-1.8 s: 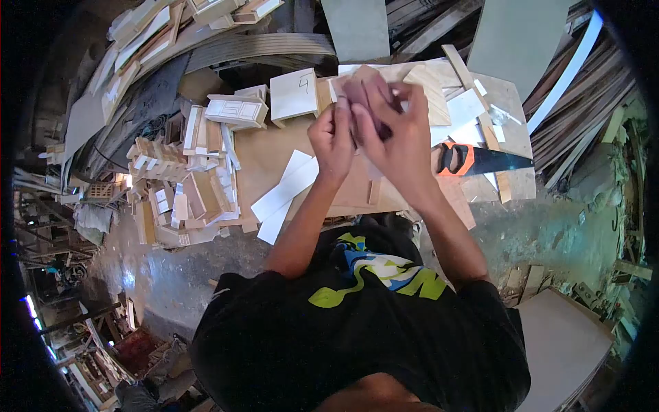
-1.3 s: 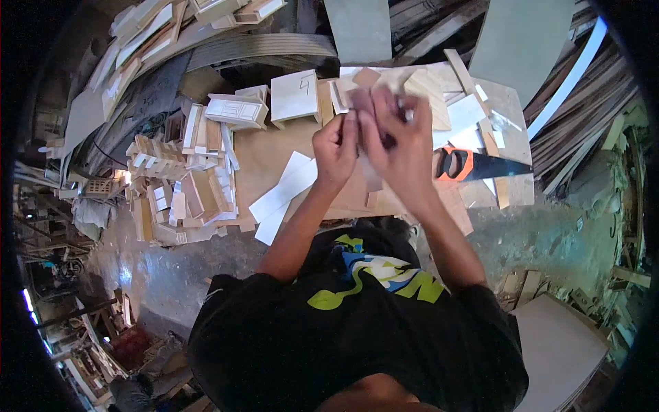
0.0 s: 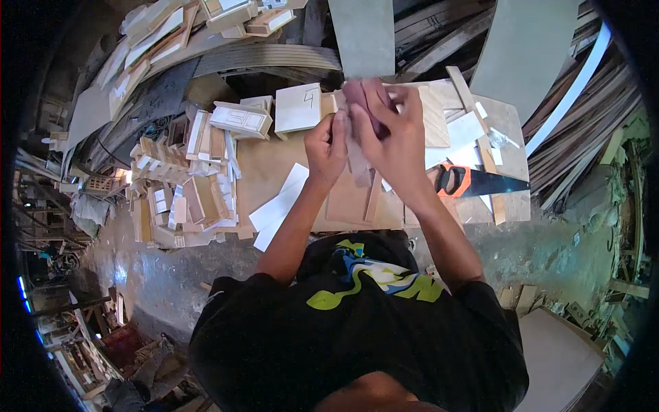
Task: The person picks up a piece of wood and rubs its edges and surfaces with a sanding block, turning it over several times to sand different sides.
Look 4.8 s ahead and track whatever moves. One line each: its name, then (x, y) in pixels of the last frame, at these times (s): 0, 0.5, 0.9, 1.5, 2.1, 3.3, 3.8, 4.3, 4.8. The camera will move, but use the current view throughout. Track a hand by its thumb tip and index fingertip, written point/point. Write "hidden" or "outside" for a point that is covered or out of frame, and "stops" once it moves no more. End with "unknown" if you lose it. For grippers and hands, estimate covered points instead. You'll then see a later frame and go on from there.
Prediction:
light wooden strip: (351, 139) (352, 147) (348, 145) (366, 156) (329, 131) (352, 143) (342, 132) (329, 110) (339, 117)
maroon sanding block: (367, 106) (364, 118) (364, 130) (373, 111) (409, 137) (386, 157) (374, 156) (389, 152) (374, 140)
left hand: (342, 115)/(347, 131) (338, 122)/(343, 141) (329, 115)/(336, 134) (346, 122)/(355, 143) (309, 107)/(320, 126) (348, 133)/(348, 131) (339, 127)/(339, 124) (320, 101)/(321, 96) (332, 113)/(331, 108)
right hand: (360, 115)/(367, 87) (360, 129)/(365, 101) (358, 144)/(362, 119) (364, 127)/(373, 101) (404, 142)/(404, 129) (372, 167)/(382, 134) (370, 174)/(372, 146) (384, 166)/(384, 142) (368, 154)/(367, 127)

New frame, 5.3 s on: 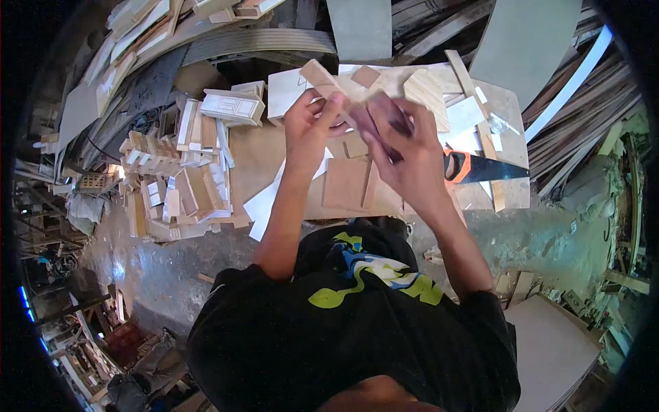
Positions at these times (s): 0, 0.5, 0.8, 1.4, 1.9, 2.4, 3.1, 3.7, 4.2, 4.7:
light wooden strip: (341, 102) (337, 95) (355, 104) (348, 99) (328, 98) (332, 97) (353, 102) (368, 120) (374, 120) (391, 145)
maroon sanding block: (382, 125) (391, 139) (393, 132) (388, 132) (405, 152) (399, 144) (398, 133) (395, 127) (398, 122) (395, 99)
left hand: (337, 97)/(337, 92) (332, 89)/(332, 86) (344, 95)/(345, 91) (347, 97)/(346, 94) (321, 92)/(322, 86) (328, 92)/(327, 85) (343, 95)/(348, 86) (368, 123)/(369, 111) (374, 126)/(372, 113) (379, 144)/(381, 128)
right hand: (376, 138)/(374, 109) (381, 147)/(381, 120) (382, 152)/(384, 125) (376, 145)/(381, 115) (393, 165)/(397, 136) (386, 156)/(389, 128) (388, 146)/(392, 117) (385, 138)/(390, 109) (389, 130)/(394, 103) (385, 107)/(393, 80)

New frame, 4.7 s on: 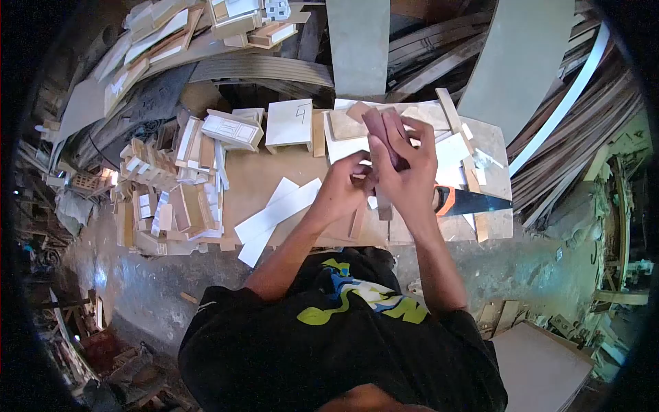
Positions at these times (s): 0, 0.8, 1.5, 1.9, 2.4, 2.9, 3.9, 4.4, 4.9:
light wooden strip: (381, 177) (345, 156) (339, 139) (328, 139) (338, 158) (330, 159) (385, 167) (368, 167) (359, 169)
maroon sanding block: (387, 136) (366, 172) (370, 164) (368, 178) (361, 177) (364, 190) (449, 189) (423, 200) (412, 199)
left hand: (370, 176)/(373, 161) (343, 150)/(342, 145) (336, 135)/(337, 133) (326, 136)/(327, 131) (335, 157)/(337, 153) (325, 151)/(327, 150) (376, 167)/(379, 150) (379, 172)/(366, 143) (360, 176)/(354, 148)
right hand: (378, 143)/(386, 120) (361, 174)/(368, 148) (362, 176)/(366, 150) (358, 188)/(360, 164) (352, 189)/(356, 164) (354, 199)/(356, 177) (432, 210)/(443, 163) (403, 208)/(424, 167) (395, 211)/(402, 182)

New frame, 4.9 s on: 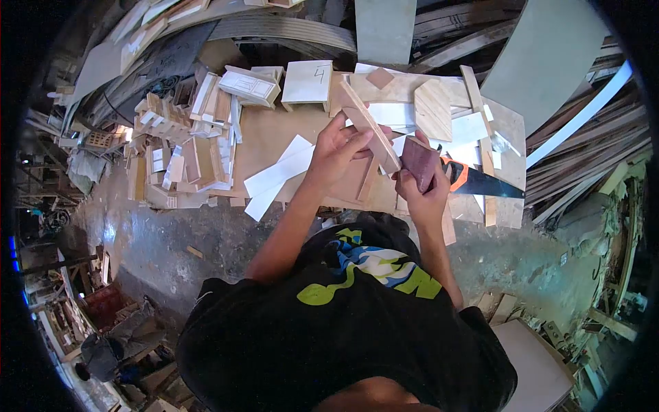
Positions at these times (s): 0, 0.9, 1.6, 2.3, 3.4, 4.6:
light wooden strip: (369, 127) (378, 115) (382, 100) (391, 109) (370, 96) (365, 118)
maroon sanding block: (419, 163) (399, 160) (398, 96) (402, 77) (392, 134) (426, 177)
left hand: (368, 133)/(365, 107) (366, 130)/(372, 115) (379, 128)/(388, 112) (387, 128)/(394, 113) (368, 116)/(369, 93) (364, 131)/(366, 109)
right hand: (401, 173)/(411, 145) (390, 169)/(400, 143) (389, 114)/(398, 90) (393, 84)/(401, 64) (377, 134)/(384, 116) (426, 174)/(419, 156)

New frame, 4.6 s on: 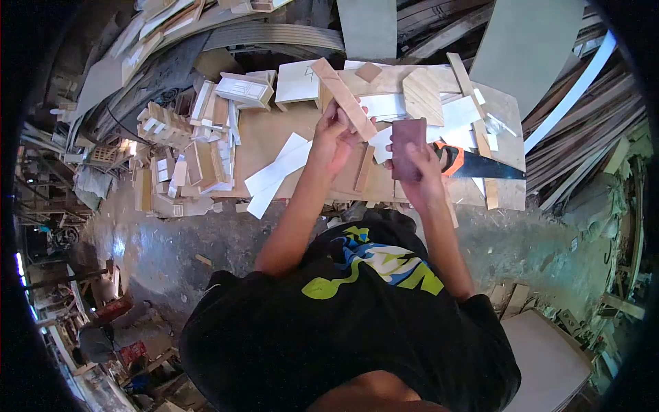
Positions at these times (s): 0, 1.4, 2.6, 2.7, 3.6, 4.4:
light wooden strip: (345, 100) (405, 160) (384, 123) (379, 119) (358, 111) (367, 111)
maroon sanding block: (409, 148) (464, 144) (410, 96) (400, 78) (380, 92) (385, 83)
left hand: (344, 111)/(345, 93) (388, 156)/(395, 145) (389, 130)/(387, 117) (380, 130)/(380, 116) (363, 120)/(362, 105) (364, 122)/(367, 103)
right hand: (408, 145)/(400, 131) (442, 147)/(458, 117) (404, 105)/(415, 78) (399, 88)/(409, 63) (375, 99)/(384, 75) (382, 96)/(389, 70)

